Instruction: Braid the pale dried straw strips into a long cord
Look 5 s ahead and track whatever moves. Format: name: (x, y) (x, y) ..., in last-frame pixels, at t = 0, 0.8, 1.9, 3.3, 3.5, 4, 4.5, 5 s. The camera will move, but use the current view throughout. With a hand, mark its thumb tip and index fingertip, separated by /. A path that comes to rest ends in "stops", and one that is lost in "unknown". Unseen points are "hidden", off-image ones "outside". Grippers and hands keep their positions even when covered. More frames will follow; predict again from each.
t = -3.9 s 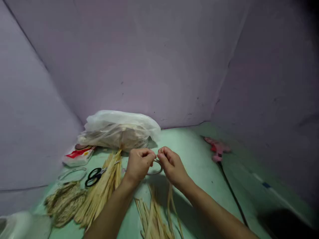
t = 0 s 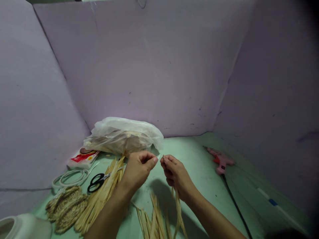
pale straw strips being braided: (174, 185) (172, 181) (163, 167) (169, 179) (177, 182) (161, 171) (169, 185) (175, 186)
left hand: (158, 158)/(157, 164) (158, 158)/(156, 164) (158, 158)/(159, 166) (160, 164)/(164, 168) (159, 165)/(164, 169) (154, 165)/(155, 170) (160, 163)/(159, 168) (154, 154)/(157, 157)
right hand: (163, 158)/(162, 164) (160, 160)/(158, 160) (164, 168)/(158, 166) (162, 164)/(159, 169) (161, 167)/(160, 172) (159, 171)/(158, 176) (158, 167)/(159, 178) (159, 162)/(158, 167)

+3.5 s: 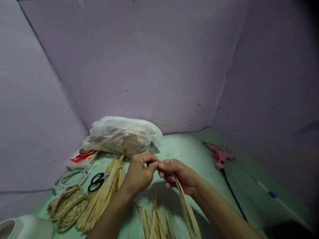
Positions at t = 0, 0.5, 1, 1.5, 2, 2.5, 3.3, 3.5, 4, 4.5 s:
pale straw strips being braided: (175, 179) (160, 168) (167, 182) (173, 183) (167, 182) (163, 176) (155, 174) (155, 174) (156, 173) (161, 170)
left hand: (157, 163)/(162, 166) (153, 163)/(154, 167) (158, 160)/(157, 165) (152, 152)/(155, 154) (155, 157)/(154, 162) (157, 158)/(158, 158) (157, 155)/(152, 157) (156, 156)/(151, 156) (155, 157)/(151, 159) (161, 166)/(160, 163)
right hand: (159, 164)/(158, 170) (158, 168)/(157, 173) (156, 165)/(157, 175) (157, 160)/(156, 165) (154, 162)/(153, 166) (156, 159)/(156, 164) (158, 162)/(156, 169) (156, 169)/(156, 170) (155, 174)/(156, 172) (159, 168)/(159, 165)

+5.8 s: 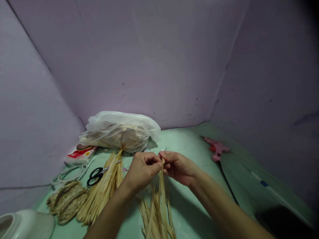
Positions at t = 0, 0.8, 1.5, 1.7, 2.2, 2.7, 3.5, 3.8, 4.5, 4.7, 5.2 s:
pale straw strips being braided: (162, 169) (157, 165) (154, 164) (156, 166) (158, 160) (161, 155) (156, 160) (158, 162) (154, 158) (153, 159) (163, 163)
left hand: (163, 164)/(163, 167) (156, 157)/(155, 161) (155, 156)/(152, 159) (158, 158)/(156, 161) (157, 159)/(157, 159) (161, 161)/(163, 163) (162, 157)/(161, 162) (157, 157)/(159, 161) (151, 155)/(154, 157) (151, 155)/(153, 158) (160, 160)/(162, 164)

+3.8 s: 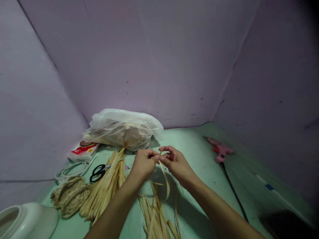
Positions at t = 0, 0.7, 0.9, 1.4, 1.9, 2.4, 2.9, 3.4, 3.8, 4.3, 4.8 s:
pale straw strips being braided: (160, 161) (157, 157) (156, 158) (166, 162) (170, 157) (167, 158) (168, 164) (167, 161) (167, 166) (167, 164) (166, 162)
left hand: (160, 156)/(161, 160) (154, 154)/(157, 156) (153, 154)/(155, 156) (162, 159)/(165, 163) (167, 163)/(170, 166) (167, 160)/(168, 165) (167, 158)/(168, 164) (166, 159)/(167, 163) (167, 161)/(167, 165) (165, 160)/(166, 164) (166, 158)/(166, 158)
right hand: (159, 157)/(160, 151) (159, 156)/(159, 160) (157, 165)/(154, 167) (167, 146)/(166, 149) unknown

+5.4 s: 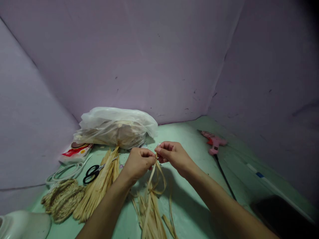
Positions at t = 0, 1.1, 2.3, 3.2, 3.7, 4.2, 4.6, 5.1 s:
pale straw strips being braided: (157, 161) (156, 162) (154, 159) (156, 159) (163, 151) (172, 142) (174, 140) (170, 144)
left hand: (156, 160)/(157, 163) (157, 164)/(154, 162) (157, 154)/(153, 160) (156, 155)/(153, 157) (145, 157)/(144, 155) (144, 200)/(147, 206) (159, 220)/(161, 225) (143, 187)/(144, 190)
right hand: (154, 149)/(158, 153) (154, 151)/(156, 155) (154, 154)/(151, 153) (154, 153)/(155, 155) (159, 149)/(161, 150) (170, 138)/(172, 139) (172, 135)/(174, 136) (168, 138)/(170, 139)

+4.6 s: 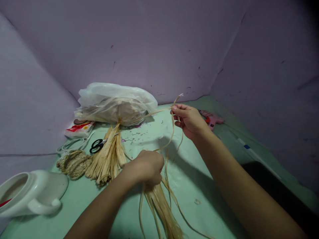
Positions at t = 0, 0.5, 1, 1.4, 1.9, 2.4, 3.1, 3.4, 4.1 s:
pale straw strips being braided: (172, 114) (169, 117) (167, 119) (168, 118) (158, 125) (150, 130) (149, 132) stops
single pale straw strip: (172, 194) (169, 193) (166, 162) (112, 168) (150, 161) (150, 154) (147, 154) (151, 154) (150, 154)
left hand: (156, 176)/(158, 179) (143, 153)/(144, 156) (144, 135)/(146, 136) (106, 133)/(104, 135) (140, 136)/(140, 138) (145, 128)/(145, 130) (147, 127)/(147, 130) (149, 128)/(148, 130) (150, 127)/(149, 131)
right hand: (171, 109)/(173, 110) (167, 112)/(169, 114) (165, 114)/(167, 116) (166, 114)/(168, 115) (156, 121)/(158, 123) (149, 127)/(151, 129) stops

